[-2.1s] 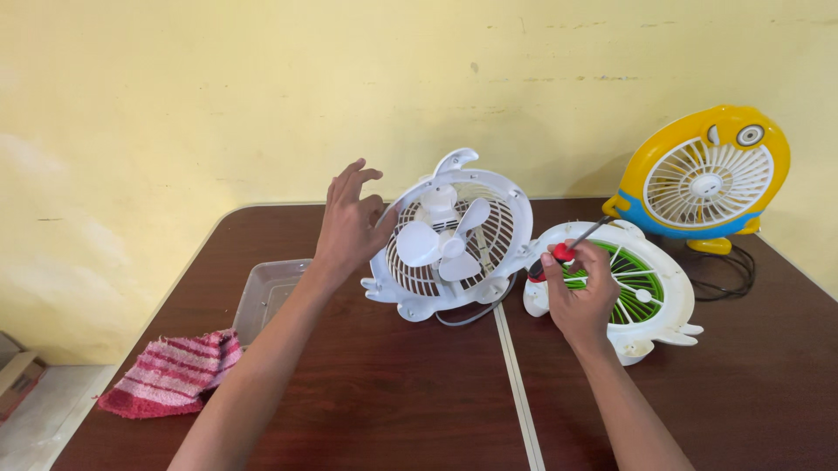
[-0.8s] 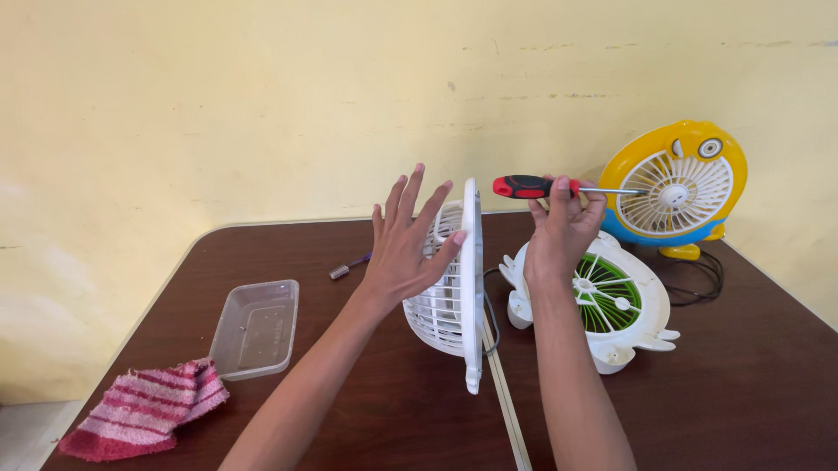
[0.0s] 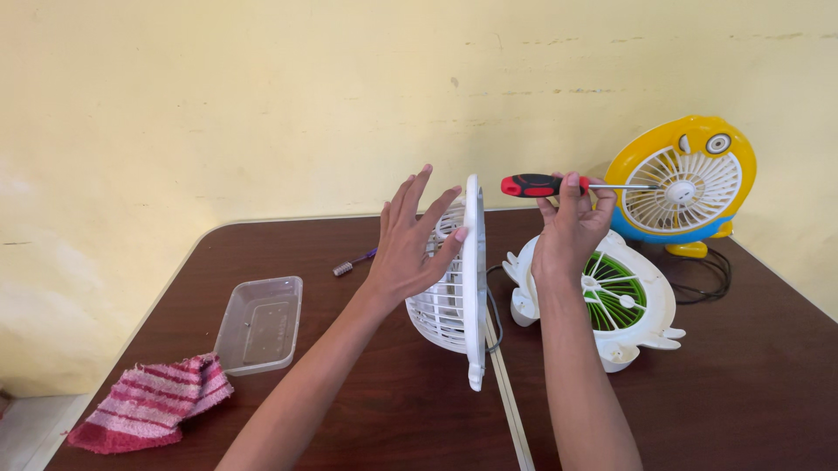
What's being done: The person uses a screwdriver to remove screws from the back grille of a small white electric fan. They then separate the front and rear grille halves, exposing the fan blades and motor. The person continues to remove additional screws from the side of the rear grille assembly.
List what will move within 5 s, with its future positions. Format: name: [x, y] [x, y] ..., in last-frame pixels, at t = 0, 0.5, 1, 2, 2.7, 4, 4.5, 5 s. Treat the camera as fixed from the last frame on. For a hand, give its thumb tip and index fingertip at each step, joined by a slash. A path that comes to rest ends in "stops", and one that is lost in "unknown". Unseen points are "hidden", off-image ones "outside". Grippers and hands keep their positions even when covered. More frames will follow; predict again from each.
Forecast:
red and black screwdriver: [576, 186] [557, 188] [555, 187] [558, 195] [555, 195] [549, 199] [550, 207] [547, 220]
left hand: [462, 232]/[456, 190] [459, 205]/[463, 188] [459, 201]/[459, 192] [456, 195]/[461, 183] [462, 198]/[461, 192] [283, 326]/[276, 320] [279, 338]/[269, 305] [442, 362]/[427, 284]
right hand: [573, 177]/[582, 180] [552, 180]/[564, 183] [549, 180]/[563, 182] [547, 206]/[526, 186] [549, 204]/[523, 190] [535, 207]/[543, 189] [539, 214]/[546, 185] [537, 223]/[530, 194]

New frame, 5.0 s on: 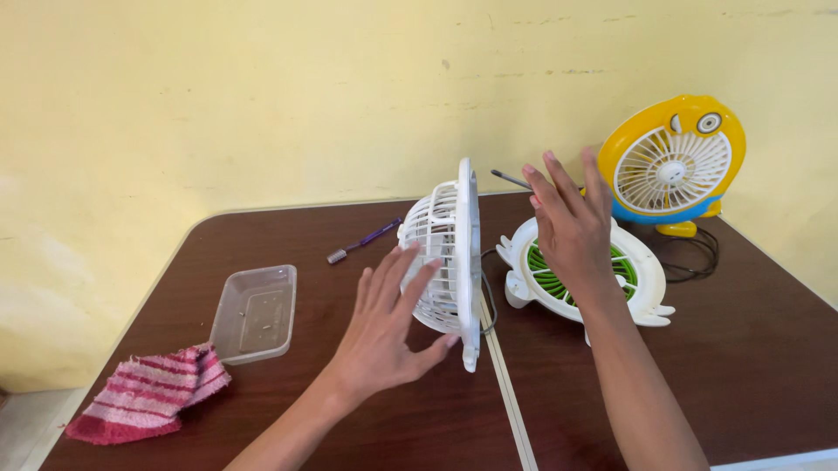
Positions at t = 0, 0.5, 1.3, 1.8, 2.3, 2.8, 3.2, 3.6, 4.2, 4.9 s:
white fan rear grille assembly with blades: [443, 262] [450, 250] [455, 240] [460, 243] [456, 247] [457, 248] [455, 249] stops
red and black screwdriver: [550, 194] [579, 242] [571, 291] [581, 327] [579, 332] [578, 336] [575, 336] [567, 337] [570, 336] [579, 330]
left hand: [446, 337]/[430, 260] [502, 328]/[491, 262] [494, 331]/[490, 269] [474, 349]/[481, 327] [475, 340]/[476, 325] [475, 340]/[479, 327] [475, 343]/[478, 325] [476, 344]/[476, 328] [473, 342]/[473, 334] [450, 334]/[446, 327]
right hand: [540, 198]/[533, 168] [564, 246]/[572, 234] [563, 288]/[567, 282] [571, 320]/[579, 320] [565, 320]/[573, 327] [565, 322]/[573, 330] [561, 322]/[569, 332] [555, 323]/[563, 331] [559, 322]/[566, 331] [556, 321]/[584, 311]

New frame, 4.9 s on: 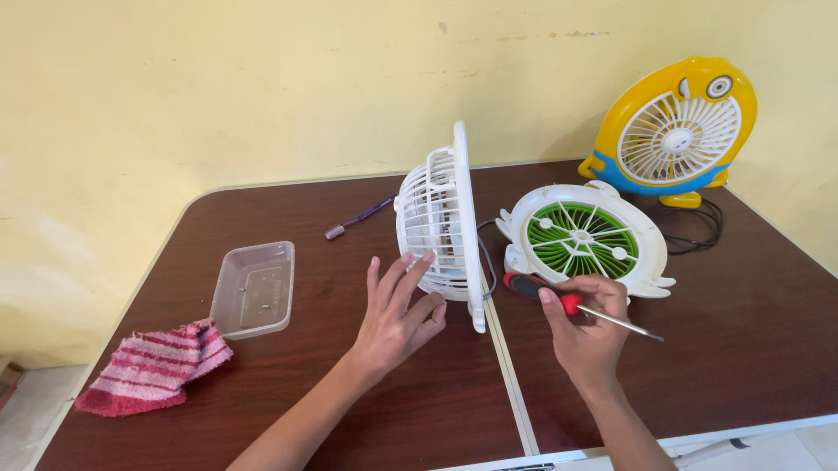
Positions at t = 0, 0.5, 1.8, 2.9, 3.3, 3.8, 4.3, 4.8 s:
white fan rear grille assembly with blades: [441, 225] [441, 225] [441, 225] [439, 226] [434, 235] stops
red and black screwdriver: [570, 302] [573, 257] hidden hidden hidden hidden hidden hidden
left hand: [440, 309]/[436, 303] [336, 286]/[329, 284] [357, 289]/[322, 225] [396, 272]/[411, 218] [364, 258]/[377, 212] [366, 279]/[367, 212] [389, 273]/[365, 207] [361, 261]/[356, 207]
right hand: [546, 294]/[575, 284] [510, 258]/[473, 237] [541, 249]/[514, 226] [534, 261]/[508, 237] [525, 266]/[501, 243] [525, 269]/[502, 244] [527, 268]/[503, 246] [502, 289]/[475, 269]

